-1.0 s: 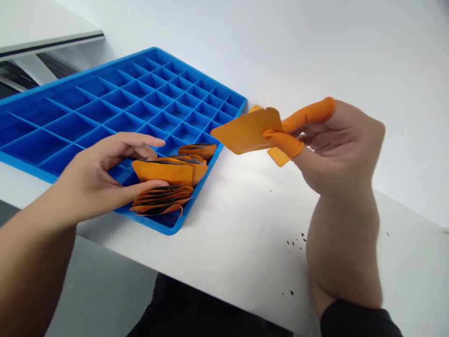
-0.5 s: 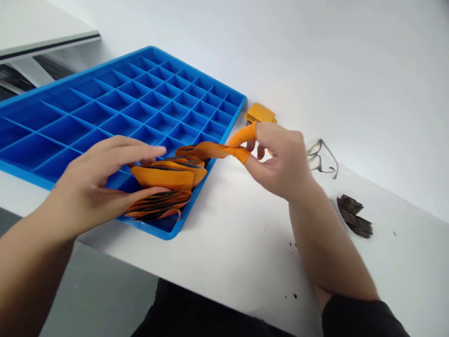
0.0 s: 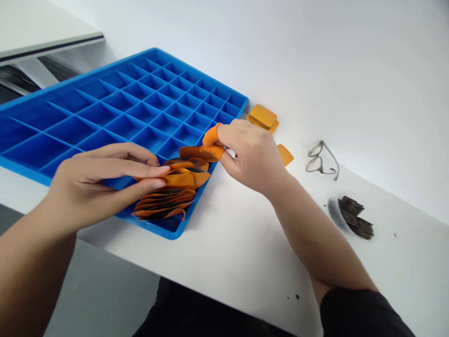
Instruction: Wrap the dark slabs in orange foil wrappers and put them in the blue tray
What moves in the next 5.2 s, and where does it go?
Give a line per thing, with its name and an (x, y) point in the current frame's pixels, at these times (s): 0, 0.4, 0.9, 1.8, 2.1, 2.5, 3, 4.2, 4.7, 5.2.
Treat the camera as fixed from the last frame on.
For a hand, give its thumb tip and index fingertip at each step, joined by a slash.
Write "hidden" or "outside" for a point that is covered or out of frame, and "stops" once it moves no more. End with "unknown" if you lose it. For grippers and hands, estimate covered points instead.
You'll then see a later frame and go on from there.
orange foil packet: (199, 153) (193, 152) (190, 148) (189, 150) (196, 150) (196, 150) (196, 150) (196, 150) hidden hidden
small bunch of orange foil packets: (175, 179) (175, 179) (172, 177) (173, 178) (177, 180) (177, 179) (177, 183) (175, 178) (162, 162) (180, 118)
left hand: (162, 181)/(168, 175) (166, 184)/(157, 182) (165, 183)/(164, 162) (163, 183)/(167, 169) (161, 181)/(167, 168) (165, 182)/(177, 176) (166, 192)/(179, 175) (166, 188)/(158, 185) unknown
right hand: (225, 142)/(209, 148) (219, 147)/(204, 151) (204, 149)/(200, 143) (207, 154)/(197, 164) (207, 150)/(204, 147) (200, 173)/(195, 177) (214, 176)/(213, 185) (202, 173)/(201, 175) (192, 160)/(192, 152) (206, 128)/(201, 101)

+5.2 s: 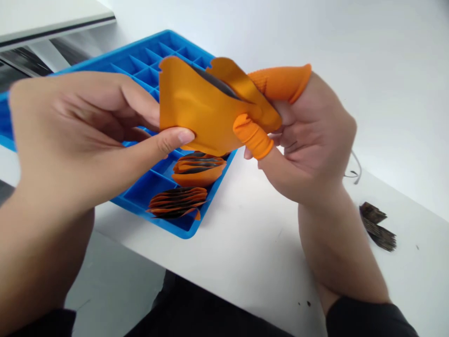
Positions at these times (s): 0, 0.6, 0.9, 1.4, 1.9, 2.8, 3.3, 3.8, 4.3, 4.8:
small bunch of orange foil packets: (207, 108) (270, 89) (256, 112) (256, 119) (210, 122) (217, 90) (232, 83) (225, 107) (224, 99) (222, 121)
left hand: (199, 147)/(175, 130) (197, 140)/(191, 107) (199, 150)/(209, 146) (192, 152)/(206, 150) (192, 150)/(189, 90) unknown
right hand: (242, 121)/(235, 87) (289, 97)/(298, 75) (271, 115)/(274, 98) (277, 119)/(270, 106) (245, 139)/(237, 116) (289, 81)/(283, 92) (270, 83)/(278, 93) (254, 114)/(263, 113) (284, 92)/(265, 102) (273, 114)/(268, 96)

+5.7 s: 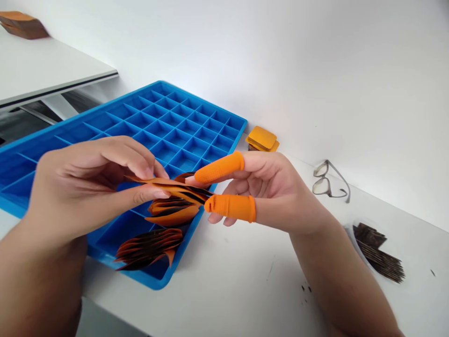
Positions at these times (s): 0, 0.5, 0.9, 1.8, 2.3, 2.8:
small bunch of orange foil packets: (179, 190) (179, 201) (175, 186) (165, 156) (179, 161) (179, 174)
left hand: (172, 198)/(149, 185) (158, 216)/(144, 189) (160, 202)/(138, 175) (159, 179)/(147, 154) (170, 183)/(157, 159) (172, 198)/(164, 180)
right hand: (212, 225)/(194, 183) (229, 208)/(203, 179) (225, 189)/(206, 174) (227, 166)/(208, 142) (239, 162)/(203, 154) (218, 174)/(196, 162)

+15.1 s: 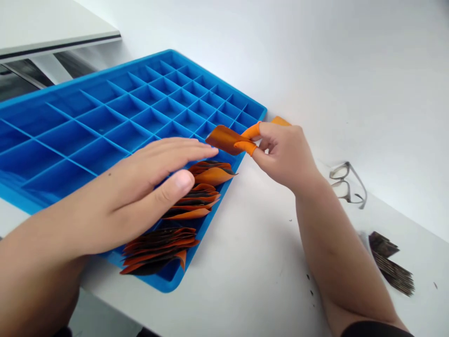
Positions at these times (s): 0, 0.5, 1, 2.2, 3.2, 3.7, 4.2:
small bunch of orange foil packets: (226, 140) (223, 143) (218, 149) (229, 130) (255, 125) (234, 136) (229, 136)
left hand: (187, 174)/(217, 150) (191, 184)/(220, 167) (193, 184)/(224, 169) (205, 163)/(205, 129) unknown
right hand: (243, 145)/(242, 145) (246, 147)/(236, 144) (246, 149)/(220, 144) (232, 145)/(230, 127) (255, 127)/(255, 123) (241, 140)/(240, 140) (234, 131)/(245, 149)

